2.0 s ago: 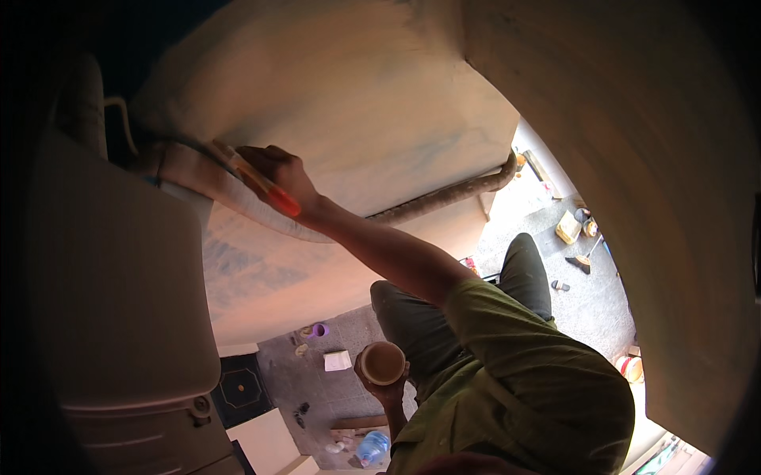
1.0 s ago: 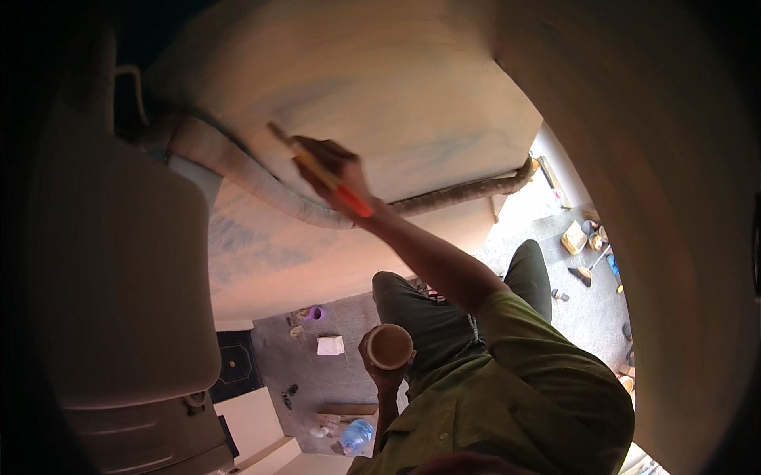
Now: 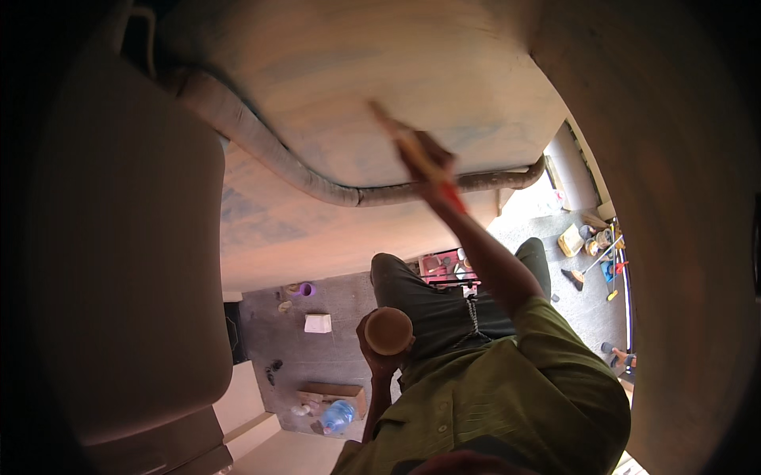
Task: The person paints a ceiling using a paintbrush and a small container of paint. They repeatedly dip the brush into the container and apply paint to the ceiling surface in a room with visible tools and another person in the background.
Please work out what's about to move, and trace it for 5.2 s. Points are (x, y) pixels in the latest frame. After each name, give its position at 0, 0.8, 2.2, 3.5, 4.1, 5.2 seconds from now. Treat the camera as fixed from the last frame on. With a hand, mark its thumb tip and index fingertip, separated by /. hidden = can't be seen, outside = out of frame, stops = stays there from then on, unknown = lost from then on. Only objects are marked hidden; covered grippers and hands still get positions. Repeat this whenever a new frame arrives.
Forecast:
wooden paintbrush with red tip: (415, 154) (549, 144) (325, 196) (427, 159) (474, 155) (413, 165)
small round paint container: (389, 332) (376, 328) (360, 362) (349, 359) (352, 347) (338, 362)
left hand: (415, 338)/(374, 313) (404, 333)/(360, 311) (388, 357)/(342, 347) (374, 356)/(330, 347) (380, 347)/(333, 335) (363, 356)/(320, 351)
right hand: (398, 146)/(403, 134) (542, 138)/(545, 131) (312, 192)/(317, 170) (409, 151)/(414, 143) (465, 144)/(467, 139) (401, 157)/(407, 147)

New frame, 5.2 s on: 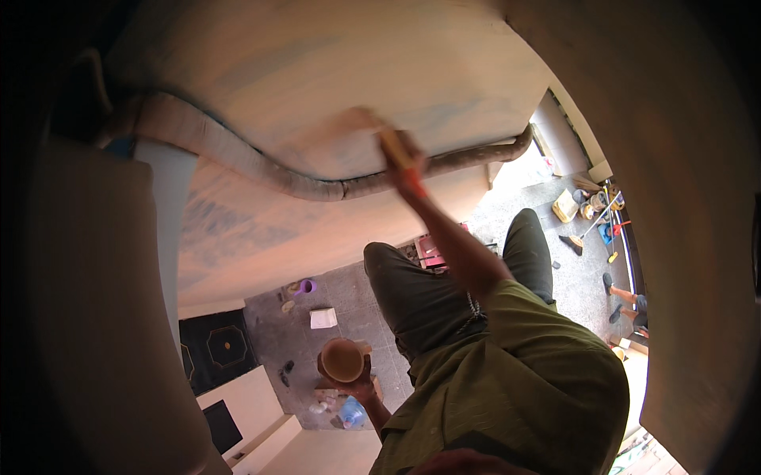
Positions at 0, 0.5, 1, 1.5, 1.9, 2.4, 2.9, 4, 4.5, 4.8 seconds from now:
wooden paintbrush with red tip: (395, 148) (356, 171) (363, 146) (283, 167) (522, 119) (391, 164) (511, 133) (499, 138) (373, 173) (538, 142)
small round paint container: (342, 361) (339, 353) (339, 367) (335, 351) (345, 345) (348, 339) (349, 338) (340, 354) stops
left hand: (367, 351)/(324, 352) (364, 346)/(318, 345) (361, 359)/(321, 361) (359, 342)/(316, 342) (370, 339)/(325, 334) (376, 335)/(327, 330) (375, 333)/(330, 328) (360, 345)/(319, 346) stops
right hand: (382, 142)/(387, 131) (339, 165)/(342, 150) (343, 140)/(348, 121) (272, 163)/(270, 144) (502, 111)/(510, 102) (371, 160)/(373, 143) (498, 125)/(505, 116) (487, 132)/(490, 130) (364, 169)/(370, 158) (524, 135)/(529, 128)

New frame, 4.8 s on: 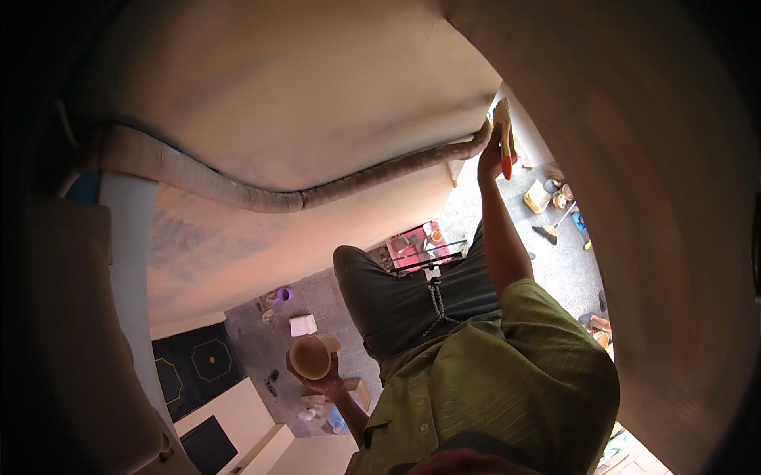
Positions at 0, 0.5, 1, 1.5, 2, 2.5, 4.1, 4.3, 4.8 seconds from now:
wooden paintbrush with red tip: (504, 138) (368, 161) (308, 204) (519, 146) (324, 181) (440, 136) (532, 156) (530, 196) (502, 208)
small round paint container: (312, 357) (317, 364) (318, 359) (314, 363) (325, 363) (320, 358) (328, 334) (347, 305) (409, 256)
left hand: (333, 351)/(294, 352) (340, 356)/(297, 357) (343, 340)/(301, 336) (340, 355)/(295, 355) (350, 356)/(304, 356) (345, 351)/(300, 349) (357, 333)/(309, 323) (378, 304)/(331, 287) (435, 265)/(395, 236)
right hand: (489, 131)/(494, 124) (357, 155)/(362, 150) (329, 174)/(334, 159) (508, 135)/(513, 131) (309, 177)/(309, 161) (426, 130)/(434, 119) (516, 149)/(520, 145) (520, 188)/(522, 184) (492, 211)/(488, 202)

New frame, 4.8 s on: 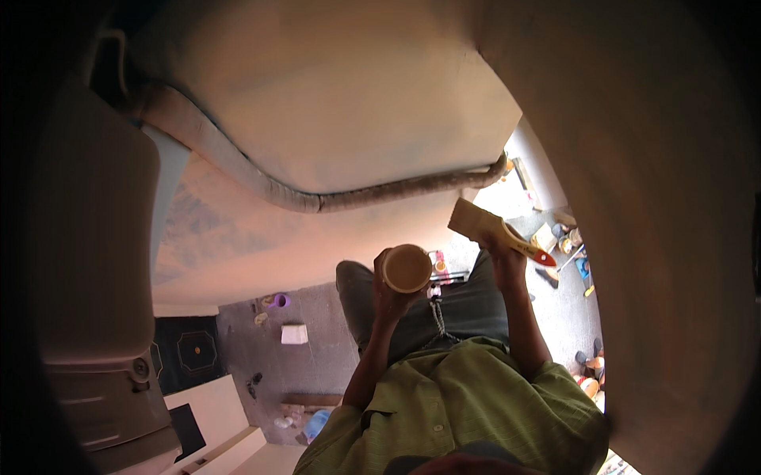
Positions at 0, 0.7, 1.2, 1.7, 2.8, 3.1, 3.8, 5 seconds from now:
wooden paintbrush with red tip: (499, 232) (473, 246) (440, 260) (421, 264) (423, 258) (439, 255) (461, 280) (467, 282)
left hand: (431, 282)/(396, 249) (430, 292)/(395, 257) (434, 293)/(401, 256) (435, 298)/(403, 257) (433, 296)/(397, 254) (432, 291)/(395, 252) (434, 289)/(398, 256) (432, 284)/(399, 255)
right hand: (489, 233)/(486, 226) (454, 254)/(455, 241) (427, 277)/(432, 267) (417, 283)/(421, 267) (418, 281)/(428, 268) (426, 277)/(431, 261) (433, 282)/(442, 265) (446, 280)/(451, 270)

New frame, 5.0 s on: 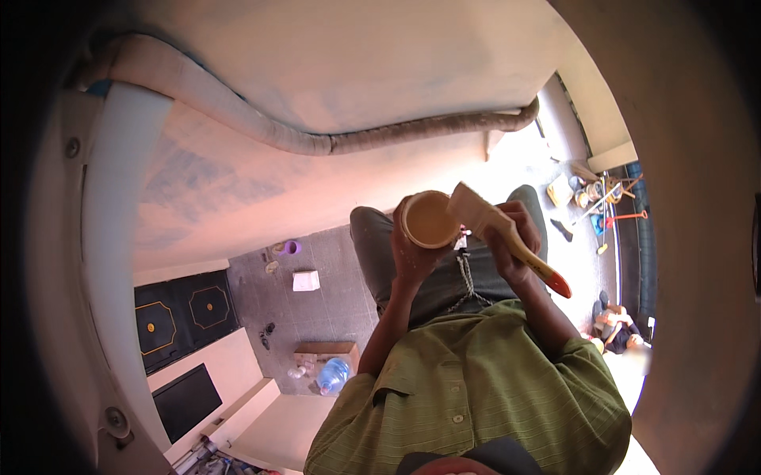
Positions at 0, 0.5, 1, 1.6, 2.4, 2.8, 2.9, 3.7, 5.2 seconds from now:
wooden paintbrush with red tip: (504, 233) (486, 233) (499, 244) (499, 247) (493, 245) (504, 223) (503, 225) (506, 233) (498, 233)
right hand: (481, 229)/(487, 217) (470, 232)/(478, 226) (471, 234)/(474, 231) (471, 236)/(476, 231) (471, 234)/(474, 227) (487, 218)/(480, 212) (483, 222)/(477, 215) (481, 228)/(485, 217) (469, 224)/(477, 213)

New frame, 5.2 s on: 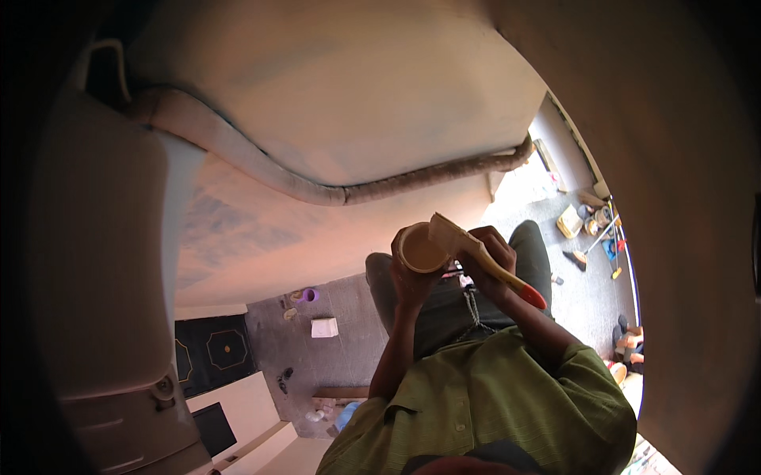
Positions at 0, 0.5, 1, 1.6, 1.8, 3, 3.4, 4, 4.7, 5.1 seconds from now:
wooden paintbrush with red tip: (485, 258) (466, 233) (468, 220) (334, 120) (299, 109) (271, 96) (467, 70) (331, 59) (244, 86) (407, 20)
small round paint container: (423, 248) (394, 200) (391, 202) (367, 222) (362, 231) (366, 239) (375, 234) (367, 241) stops
left hand: (452, 257)/(414, 228) (428, 211)/(380, 181) (425, 208)/(379, 180) (398, 224)/(354, 204) (391, 234)/(349, 217) (393, 241)/(355, 224) (402, 239)/(364, 220) (392, 244)/(355, 228) (396, 245)/(359, 228) (402, 245)/(362, 226)
right hand: (459, 252)/(465, 242) (448, 223)/(454, 213) (439, 210)/(445, 198) (301, 121)/(310, 108) (271, 112)/(278, 100) (264, 88)/(263, 77) (437, 50)/(444, 49) (309, 51)/(310, 43) (222, 77)/(228, 69) (375, 6)/outside

